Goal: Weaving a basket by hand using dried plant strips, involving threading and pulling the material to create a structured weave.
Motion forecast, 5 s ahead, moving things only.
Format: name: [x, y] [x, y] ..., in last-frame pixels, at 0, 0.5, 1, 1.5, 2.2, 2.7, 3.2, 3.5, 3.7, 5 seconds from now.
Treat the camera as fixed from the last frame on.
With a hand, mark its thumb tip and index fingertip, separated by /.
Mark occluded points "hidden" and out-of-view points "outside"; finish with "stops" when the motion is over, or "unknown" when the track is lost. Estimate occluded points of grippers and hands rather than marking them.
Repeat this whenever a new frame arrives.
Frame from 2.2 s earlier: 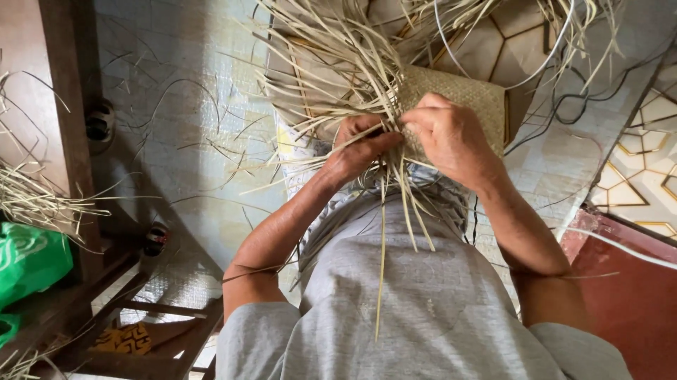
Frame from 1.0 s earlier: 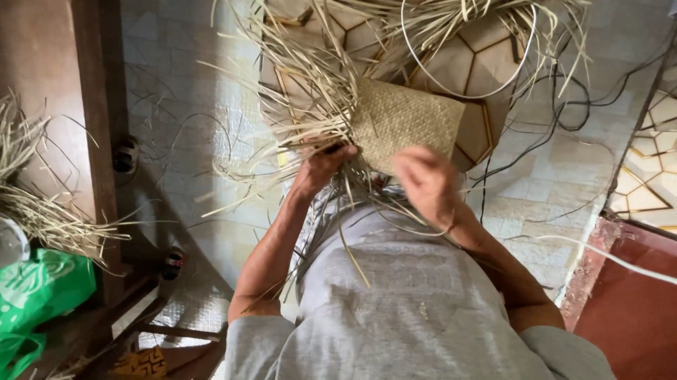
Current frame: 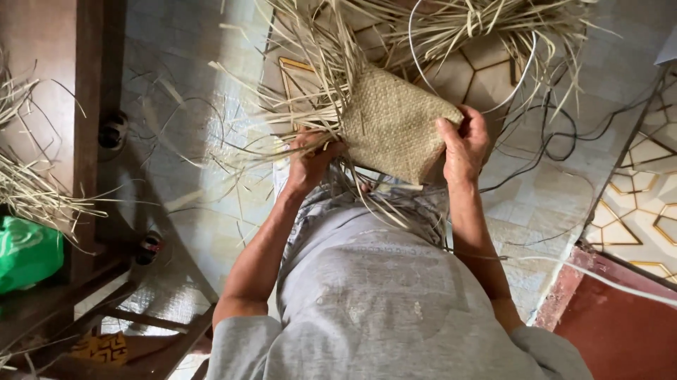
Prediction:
partly woven straw basket: [387, 122] [396, 124] [402, 123] [420, 114] [422, 115] [419, 112] [419, 109] [416, 107] [416, 107] [420, 115]
left hand: [346, 146]/[338, 141] [352, 146]/[346, 143] [355, 145]/[350, 147] [392, 132]/[378, 144] [392, 139]/[379, 134] [387, 139]/[377, 137] [381, 133]/[372, 125] [378, 129]/[369, 144] [380, 131]/[371, 138] [371, 119]/[363, 141]
right hand: [434, 123]/[456, 108] [458, 118]/[471, 103] [485, 115]/[483, 107] [377, 146]/[392, 147] [381, 141]/[385, 133] [386, 137]/[380, 127] [387, 137]/[376, 124] [383, 146]/[379, 128] [382, 142]/[374, 122] [392, 134]/[396, 123]

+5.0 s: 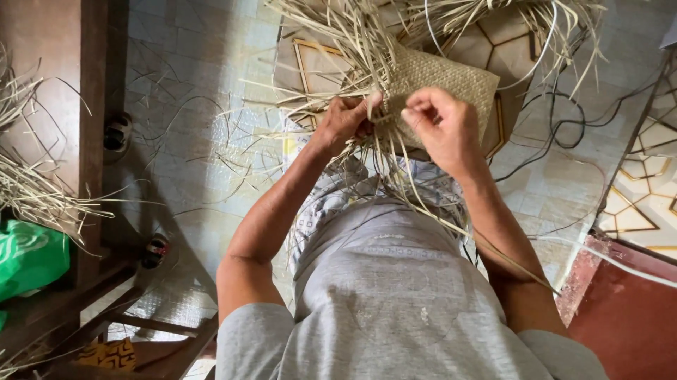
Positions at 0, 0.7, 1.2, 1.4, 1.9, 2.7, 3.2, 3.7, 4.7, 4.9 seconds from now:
left hand: [379, 102]/[370, 126] [367, 135]/[372, 132] [370, 133]/[372, 133] [369, 134]/[371, 131] [373, 133]/[377, 127] [380, 134]/[382, 133] [380, 131]/[380, 133] [379, 133]/[377, 135] [377, 124]/[376, 131] [386, 131]/[380, 136]
right hand: [402, 116]/[406, 104] [386, 130]/[400, 126] [384, 140]/[388, 114] [377, 130]/[379, 124] [371, 118]/[378, 117] [372, 113]/[375, 112] [387, 157]/[386, 157] [368, 92]/[377, 98] [387, 135]/[390, 137] [389, 134]/[390, 139]

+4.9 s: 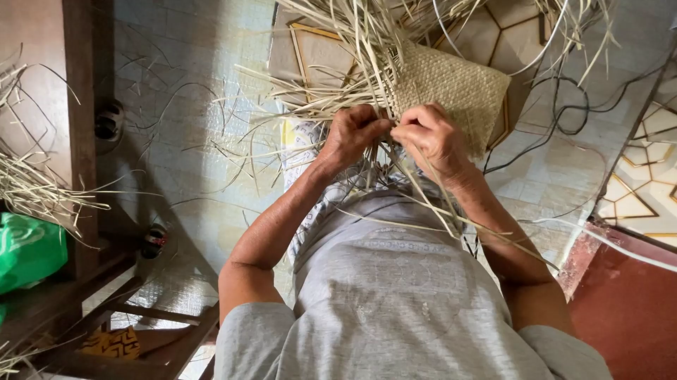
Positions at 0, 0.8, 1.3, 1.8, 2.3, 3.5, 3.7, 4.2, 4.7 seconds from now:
left hand: [393, 125]/[387, 131] [396, 125]/[391, 134] [404, 129]/[393, 136] [398, 129]/[380, 130] [399, 120]/[386, 121] [388, 126]/[382, 116] [391, 122]/[382, 116] [392, 115]/[388, 123] [387, 108]/[385, 116]
right hand: [395, 128]/[396, 133] [394, 118]/[392, 112] [398, 103]/[402, 108] [394, 150]/[409, 152] [400, 145]/[401, 141] [394, 102]/[392, 110] [391, 106]/[389, 109] [400, 109]/[407, 111] [351, 166]/[348, 164]

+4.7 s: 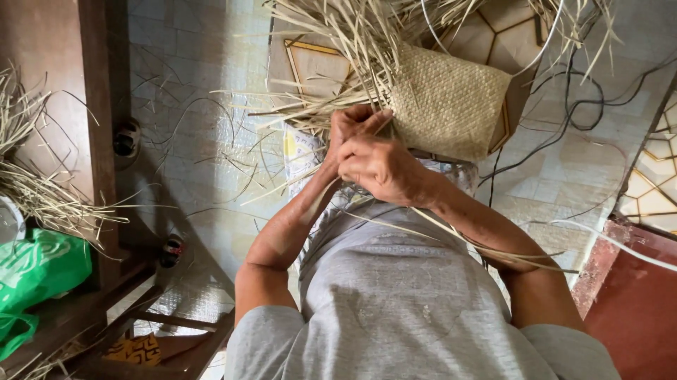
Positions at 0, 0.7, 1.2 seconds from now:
left hand: [381, 112]/[380, 120] [377, 137]/[378, 133] [375, 137]/[377, 133]
right hand: [345, 170]/[342, 168] [401, 130]/[402, 107] [380, 119]/[386, 120]

